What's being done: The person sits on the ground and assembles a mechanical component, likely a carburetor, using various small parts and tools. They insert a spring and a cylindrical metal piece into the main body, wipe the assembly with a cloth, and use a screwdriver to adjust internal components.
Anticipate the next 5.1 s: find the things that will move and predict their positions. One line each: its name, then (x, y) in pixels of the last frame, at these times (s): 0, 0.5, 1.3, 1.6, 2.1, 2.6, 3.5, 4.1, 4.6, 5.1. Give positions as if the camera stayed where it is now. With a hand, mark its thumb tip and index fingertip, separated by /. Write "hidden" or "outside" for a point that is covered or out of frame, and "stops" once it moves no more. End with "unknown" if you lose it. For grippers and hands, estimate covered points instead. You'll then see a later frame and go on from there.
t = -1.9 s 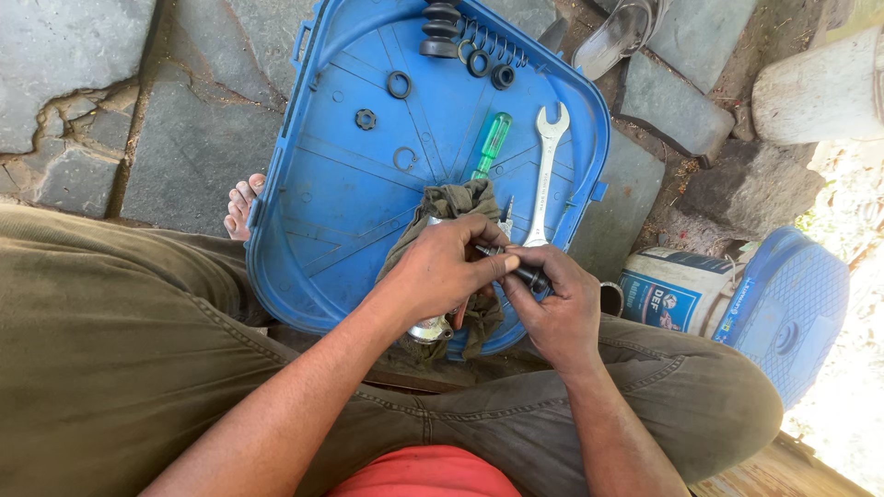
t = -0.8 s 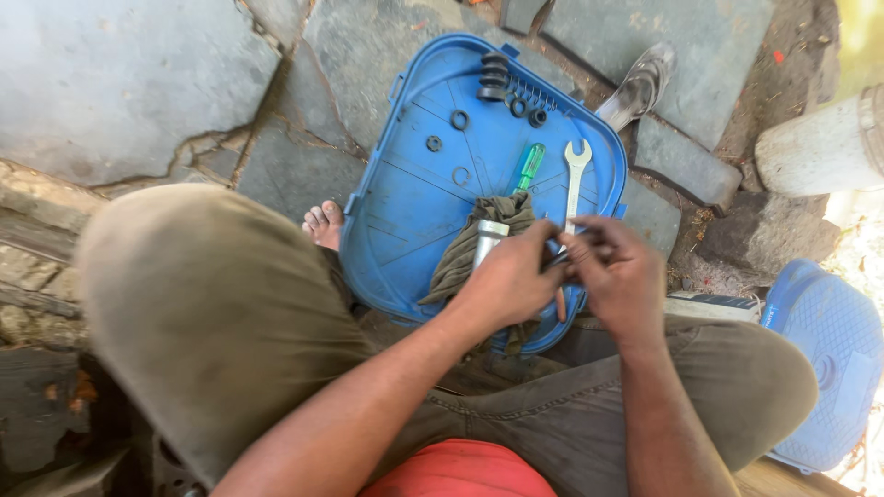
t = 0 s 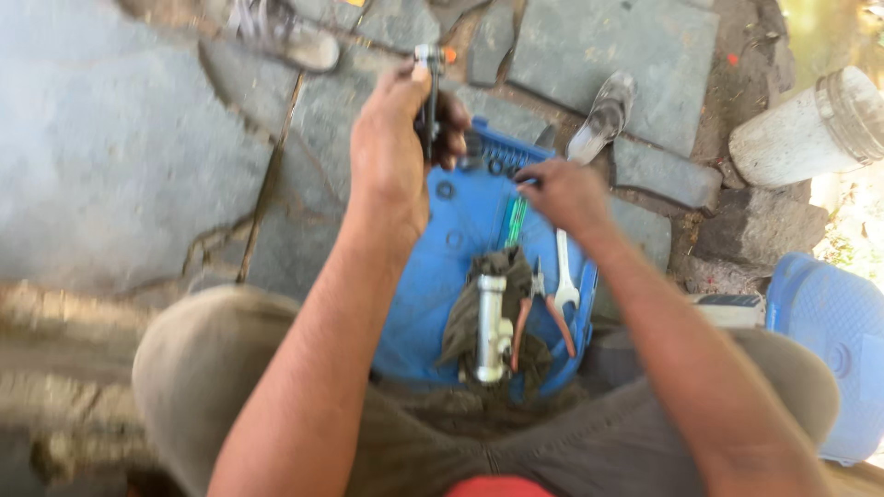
black metal piston rod: (430, 99) (466, 85) (492, 94) (538, 164) (557, 214) (588, 240) (570, 251) (561, 250) (556, 247) (576, 248)
black rubber seal ring: (445, 189) hidden hidden (591, 233) (625, 235) (605, 232) (588, 242) (580, 240) (576, 236) (609, 245)
left hand: (415, 70)/(439, 69) (451, 56)/(479, 61) (479, 67)/(508, 76) (525, 144)/(559, 153) (554, 207)/(562, 203) (583, 248)/(588, 221) (576, 260)/(577, 236) (568, 258)/(571, 234) (565, 254)/(566, 232) (585, 261)/(590, 239)
right hand: (517, 186)/(519, 177) (489, 177)/(494, 171) (471, 204)/(475, 193) (609, 244)/(599, 234) (647, 239)/(633, 232) (621, 249)/(613, 235) (593, 263)/(592, 241) (586, 260)/(586, 244) (579, 257)/(581, 246) (603, 275)/(619, 245)

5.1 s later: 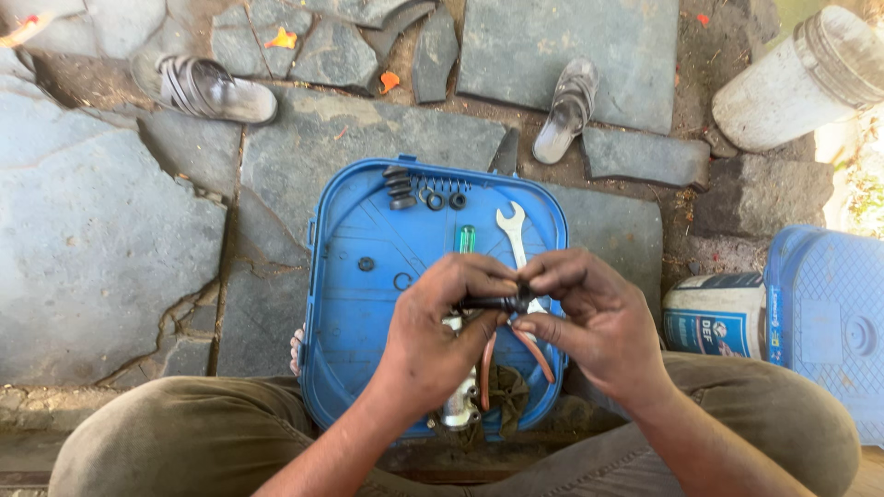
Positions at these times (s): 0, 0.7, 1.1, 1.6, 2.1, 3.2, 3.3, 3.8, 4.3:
black metal piston rod: (493, 302) (495, 323) (502, 309) (493, 297) (495, 298) (499, 305) (502, 305) (492, 303) (494, 301)
black rubber seal ring: (524, 297) (523, 307) (516, 301) (505, 292) (507, 297) (512, 302) (513, 303) (525, 301) (527, 301)
left hand: (504, 316)/(500, 294) (505, 341)/(517, 286) (503, 321)/(504, 292) (490, 312)/(492, 279) (489, 315)/(494, 285) (500, 315)/(485, 262) (494, 310)/(488, 267) (495, 306)/(494, 303) (504, 312)/(498, 296)
right hand: (530, 326)/(543, 290) (535, 337)/(546, 309) (519, 334)/(522, 296) (508, 318)/(511, 295) (502, 321)/(521, 303) (518, 327)/(512, 287) (520, 326)/(516, 288) (534, 326)/(527, 286) (532, 324)/(523, 282)

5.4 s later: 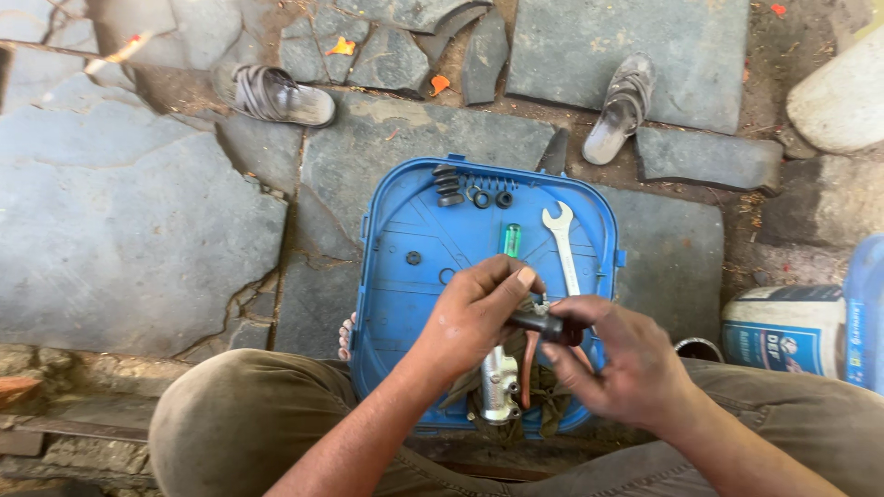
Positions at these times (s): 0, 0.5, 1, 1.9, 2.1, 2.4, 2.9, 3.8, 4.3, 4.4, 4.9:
black metal piston rod: (536, 323) (542, 325) (555, 331) (557, 338) (564, 331) (574, 320) (571, 306) (549, 313) (536, 317) (542, 309) (541, 276)
black rubber seal ring: (569, 331) hidden hidden hidden hidden hidden hidden hidden hidden hidden (556, 274)
left hand: (527, 272)/(539, 290) (534, 283)/(537, 289) (555, 300)/(552, 288) (547, 297)/(543, 288) (560, 333)/(559, 301) (552, 300)/(544, 274) (564, 283)/(555, 261) (557, 284)/(554, 266) (534, 279)/(548, 266) (530, 271)/(533, 260) (518, 247)/(524, 230)
right hand: (550, 348)/(561, 307) (549, 344)/(562, 321) (574, 335)/(570, 374) (582, 315)/(574, 338) (565, 313)/(558, 348) (588, 284)/(578, 327) (580, 282)/(576, 310) (572, 278)/(564, 302) (531, 313)/(567, 305) (539, 300)/(566, 299) (566, 318)/(575, 302)

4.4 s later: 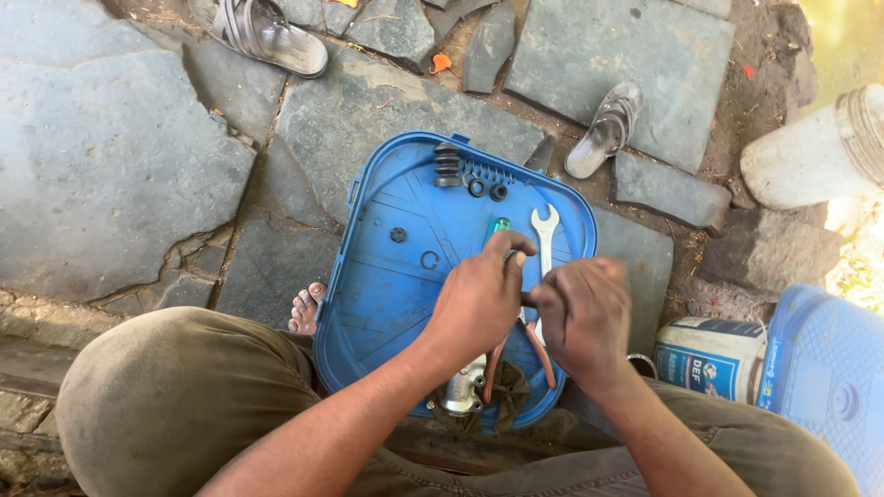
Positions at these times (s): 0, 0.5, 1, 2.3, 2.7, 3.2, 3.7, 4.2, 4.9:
black metal piston rod: (526, 298) (535, 266) (546, 282) (552, 294) (531, 289) (531, 317) (543, 325) (520, 252) hidden
black rubber seal ring: hidden (550, 266) (560, 282) (561, 294) (544, 289) (546, 322) (550, 327) (534, 252) hidden
olive cloth rag: (500, 387) (500, 387) (500, 387) (500, 387) (500, 387) (500, 387) (500, 387) (500, 387) (491, 326)
left hand: (520, 260)/(522, 249) (519, 234)/(526, 218) (537, 246)/(541, 233) (543, 266)/(547, 243) (521, 257)/(524, 242) (532, 284)/(547, 276) (546, 285)/(543, 275) (510, 225)/(511, 215) (483, 250)/(481, 251)
right hand: (533, 288)/(550, 293) (545, 311)/(552, 297) (492, 316)/(498, 309) (470, 308)/(484, 278) (557, 354)/(577, 313) (534, 336)/(558, 309) (551, 335)/(531, 341) (528, 323)/(534, 296) (533, 312)/(537, 300)

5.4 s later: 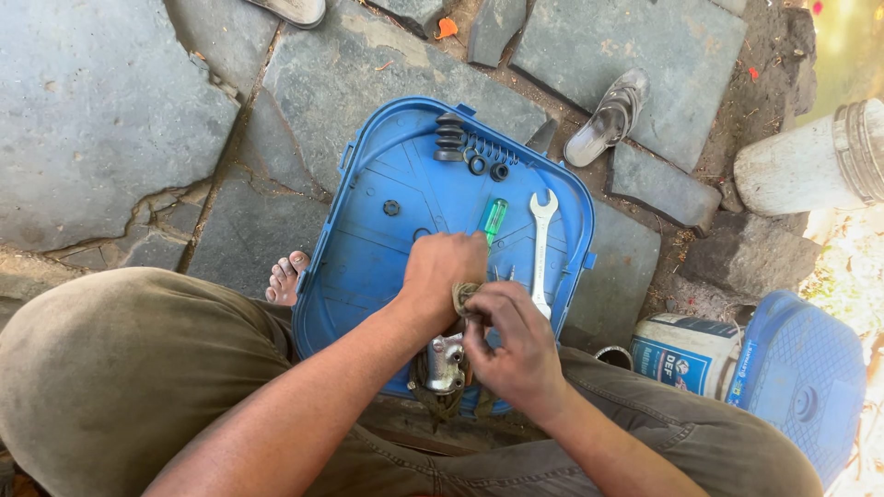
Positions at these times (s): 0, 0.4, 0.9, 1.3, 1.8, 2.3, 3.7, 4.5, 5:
black metal piston rod: hidden hidden hidden (518, 277) (530, 278) hidden (513, 283) (460, 372) (455, 371)
olive cloth rag: (470, 304) (478, 326) (480, 307) (473, 315) (473, 315) (501, 304) (499, 339) (508, 293) (508, 293)
left hand: (479, 263)/(471, 260) (480, 264)/(476, 250) (481, 228)/(470, 226) (521, 258)/(533, 255) (523, 265)/(520, 259) (509, 263)/(516, 259) (513, 258)/(513, 248) (462, 334)/(472, 336) (453, 325)/(453, 324)
right hand: (476, 317)/(476, 301) (496, 308)/(497, 295) (512, 289)/(511, 266) (511, 295)/(540, 270) (542, 275)/(522, 312) (516, 289)/(535, 290) (500, 299)/(520, 286) (455, 411)/(477, 373) (440, 410)/(460, 377)

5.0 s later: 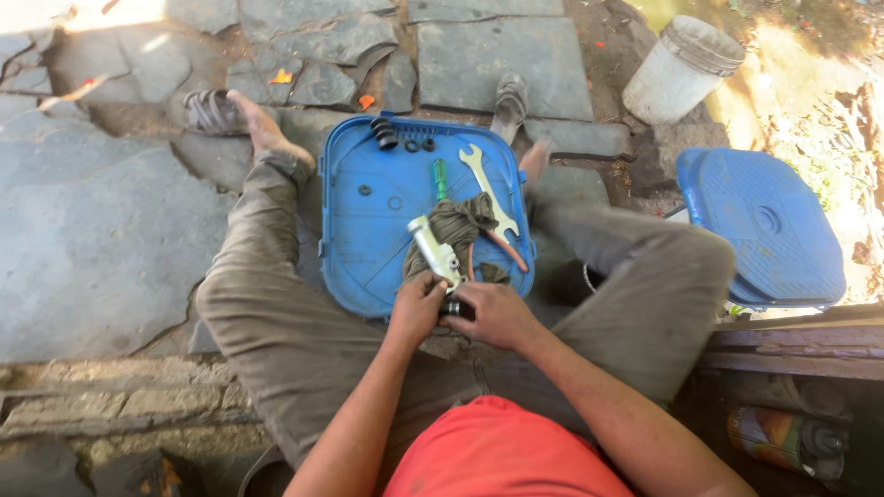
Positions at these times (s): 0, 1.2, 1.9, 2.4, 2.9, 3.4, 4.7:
black metal piston rod: (453, 305) (443, 292) (449, 286) (427, 259) (455, 286) hidden hidden
left hand: (443, 280)/(444, 283) (429, 265)/(430, 263) (435, 258)/(445, 274) (417, 251)/(429, 259) (449, 264)/(454, 290) (443, 277)/(448, 276) (447, 276)/(445, 269)
right hand: (445, 322)/(453, 297) (455, 301)/(457, 278) (457, 299)/(457, 277) (500, 301)/(501, 273) (506, 271)/(504, 263) (462, 308)/(456, 285) (458, 312)/(456, 285)

